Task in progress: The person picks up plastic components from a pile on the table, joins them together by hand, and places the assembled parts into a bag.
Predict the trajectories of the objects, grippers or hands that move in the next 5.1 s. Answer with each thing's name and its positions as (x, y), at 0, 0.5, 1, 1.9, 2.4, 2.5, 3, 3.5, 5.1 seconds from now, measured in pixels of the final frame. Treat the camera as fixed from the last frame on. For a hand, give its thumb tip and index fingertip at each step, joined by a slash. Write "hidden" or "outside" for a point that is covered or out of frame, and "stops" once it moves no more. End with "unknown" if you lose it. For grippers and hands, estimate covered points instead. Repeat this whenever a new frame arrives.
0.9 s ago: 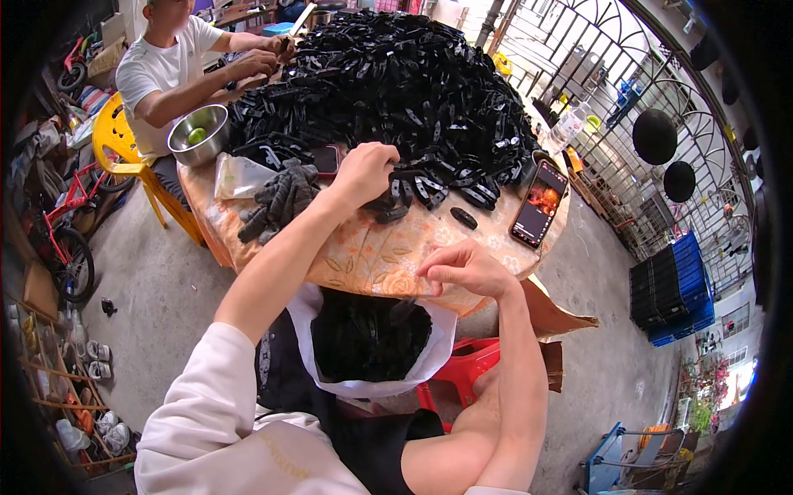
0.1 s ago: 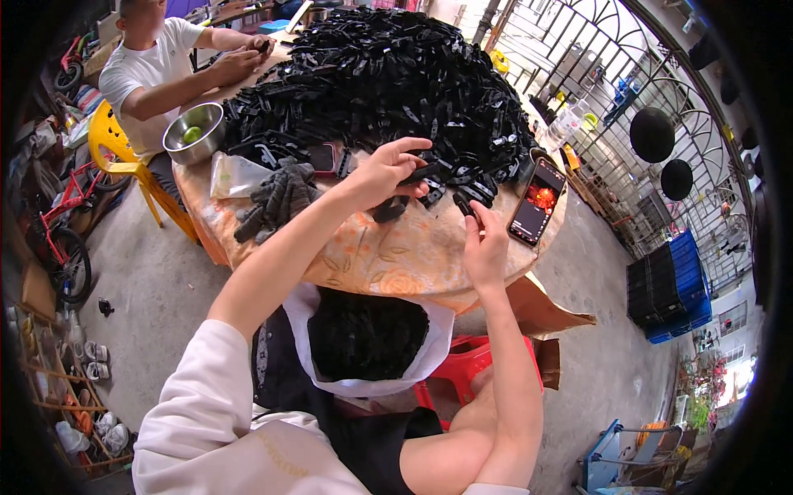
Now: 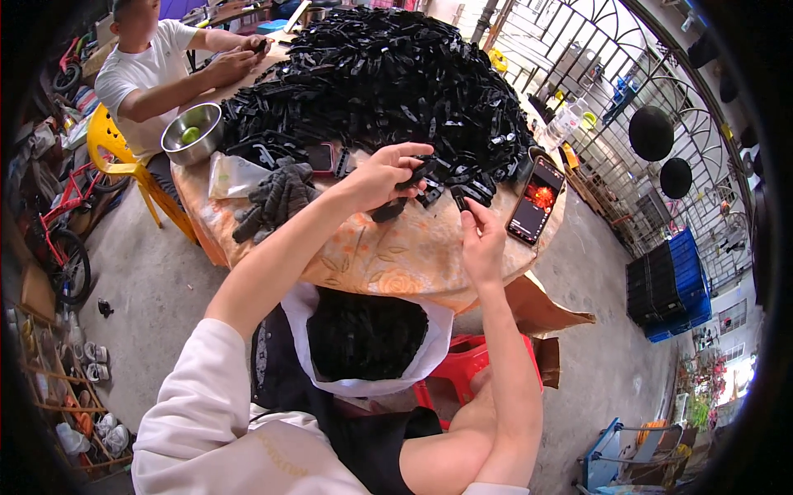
black oblong plastic shell: (461, 203) (440, 203) (434, 204) (424, 186) (424, 187) (428, 189) (430, 195) (432, 196) (435, 201)
black plastic clip piece: (418, 173) (431, 193) (423, 198) (419, 183) (421, 184) (424, 186) (426, 192) stops
left hand: (416, 171)/(432, 152) (430, 182)/(434, 186) (435, 210)/(437, 201) (431, 193)/(431, 181) (431, 196)/(432, 179) (432, 199)/(434, 181) (435, 211)/(440, 193) (441, 205)/(441, 182) (437, 202)/(435, 199)
right hand: (463, 212)/(464, 200) (445, 211)/(445, 198) (442, 212)/(442, 204) (508, 219)/(523, 218) (475, 217)/(497, 199) (451, 212)/(467, 193) (436, 211)/(435, 201) (439, 211)/(434, 207) (442, 210)/(436, 211)

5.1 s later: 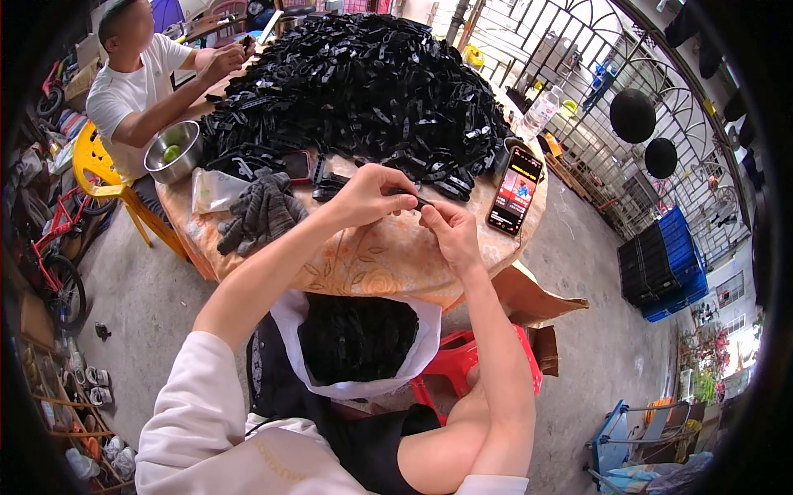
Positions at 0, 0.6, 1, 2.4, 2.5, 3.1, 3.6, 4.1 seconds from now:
black oblong plastic shell: (413, 199) (411, 184) (412, 187) (420, 227) (403, 231) (399, 277) (399, 284) (397, 286)
black plastic clip piece: (408, 197) (408, 184) (409, 187) (418, 224) (401, 230) (399, 279) (399, 286) (396, 288)
left hand: (416, 200)/(414, 198) (404, 182)/(404, 178) (405, 181)/(405, 179) (411, 213)/(414, 204) (408, 190)/(408, 188) (386, 190)/(390, 178) (378, 184)/(388, 178) (376, 182)/(385, 173)
right hand: (422, 208)/(416, 209) (464, 220)/(473, 221) (493, 243)/(501, 245) (408, 232)/(412, 233) (407, 245)/(409, 245) (410, 270)/(410, 268) (409, 278)/(415, 274) (409, 278)/(417, 275)

